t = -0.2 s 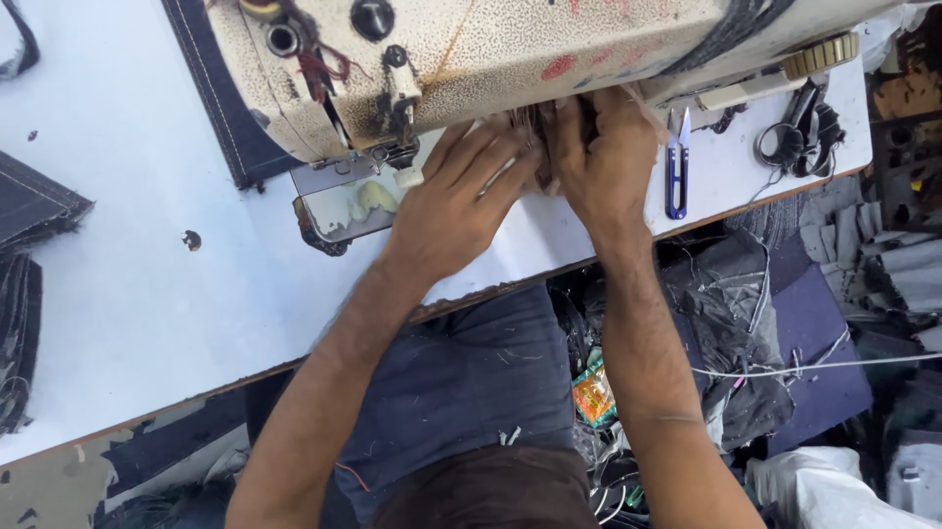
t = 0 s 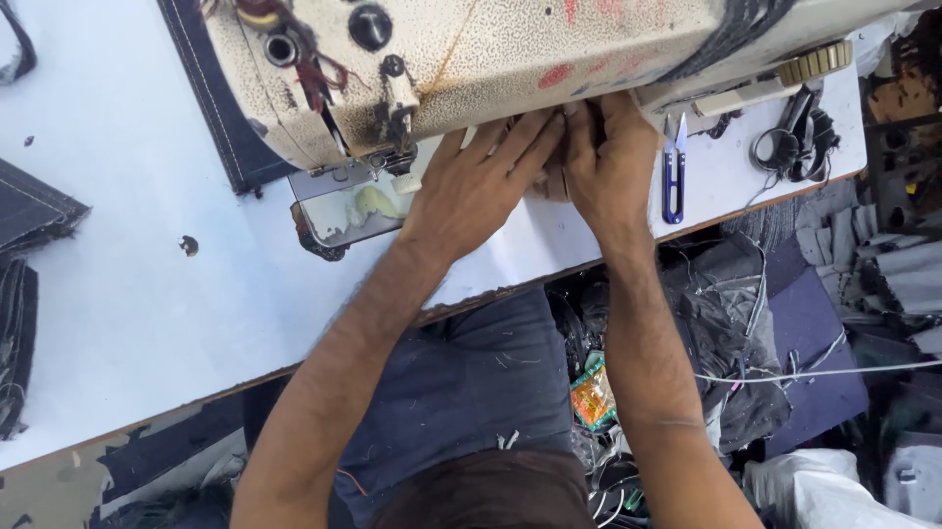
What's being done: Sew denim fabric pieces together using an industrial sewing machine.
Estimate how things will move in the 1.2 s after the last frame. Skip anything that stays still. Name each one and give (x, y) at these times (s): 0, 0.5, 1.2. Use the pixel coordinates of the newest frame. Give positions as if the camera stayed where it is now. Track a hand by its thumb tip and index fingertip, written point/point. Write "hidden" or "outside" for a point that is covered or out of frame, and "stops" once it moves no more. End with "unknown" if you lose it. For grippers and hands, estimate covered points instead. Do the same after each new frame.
narrow tan fabric strip: hidden (604, 226) (424, 287)
left hand: (523, 169)/(551, 120) (524, 166)/(544, 116) (405, 289)/(424, 268)
right hand: (575, 98)/(576, 85) (633, 165)/(627, 146) (449, 292)/(438, 284)

